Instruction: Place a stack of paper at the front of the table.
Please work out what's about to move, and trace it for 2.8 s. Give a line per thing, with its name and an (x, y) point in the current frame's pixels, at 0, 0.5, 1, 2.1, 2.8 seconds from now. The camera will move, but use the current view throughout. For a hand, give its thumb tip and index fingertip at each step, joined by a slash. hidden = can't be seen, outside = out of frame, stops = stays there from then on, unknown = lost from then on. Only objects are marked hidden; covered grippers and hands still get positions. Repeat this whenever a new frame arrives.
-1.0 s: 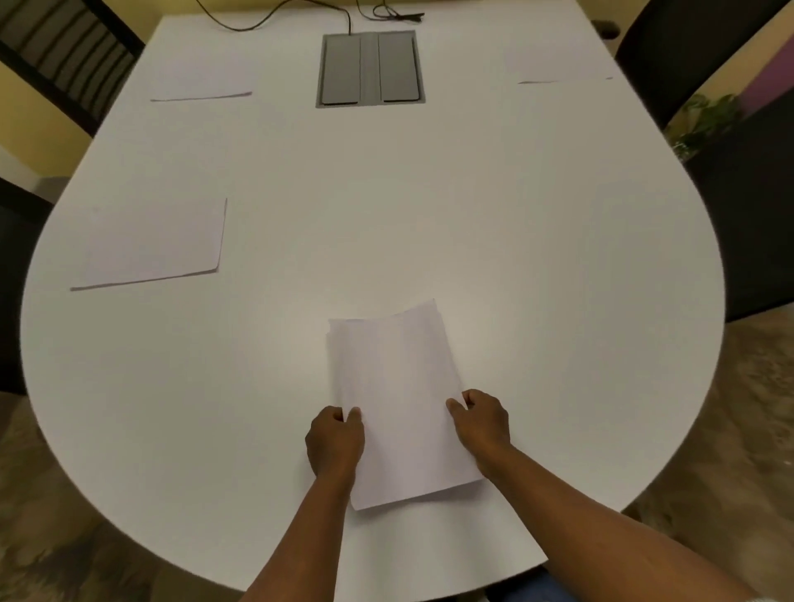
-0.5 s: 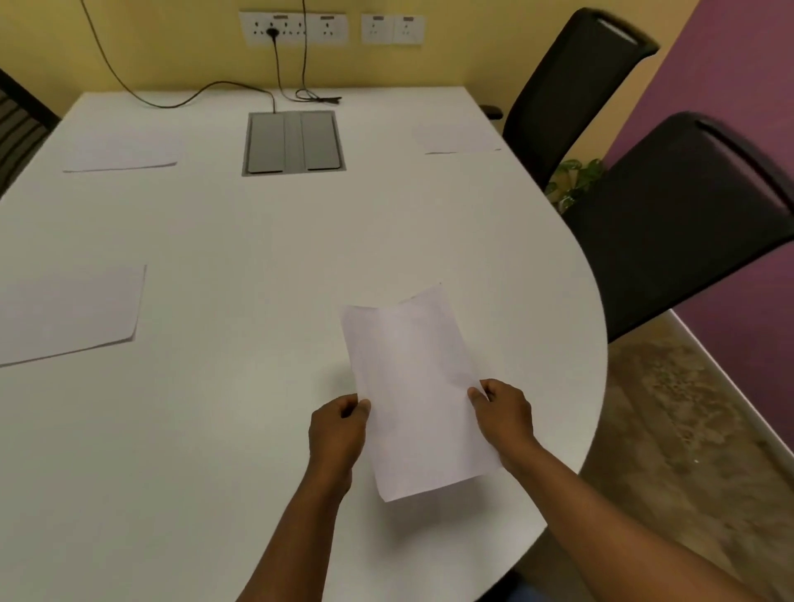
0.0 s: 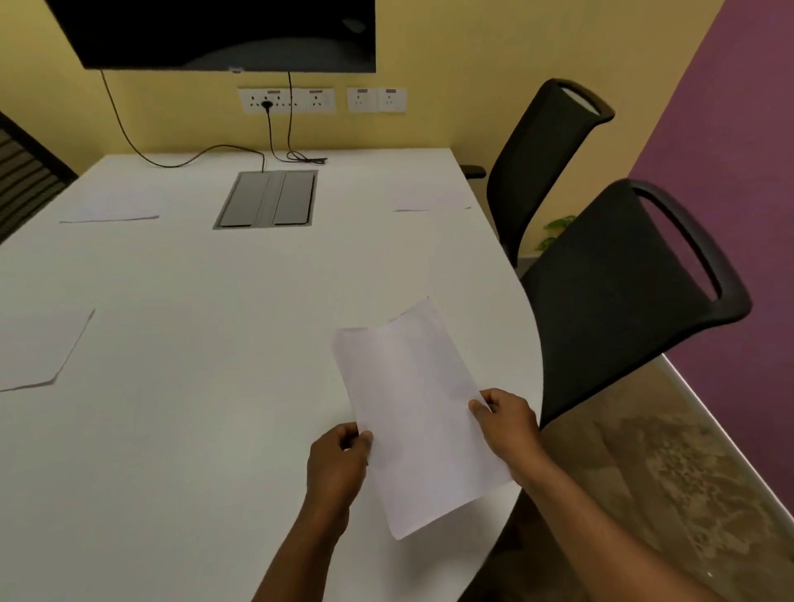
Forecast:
stack of white paper: (417, 418) (479, 313) (472, 289) (443, 314) (439, 312)
left hand: (363, 434)/(372, 431) (459, 355)/(461, 361) (475, 322)/(481, 331) (450, 331)/(457, 358) (453, 337)/(420, 328)
right hand: (474, 399)/(470, 403) (525, 278)/(524, 291) (491, 250)/(492, 257) (447, 284)/(451, 273) (443, 318)/(444, 298)

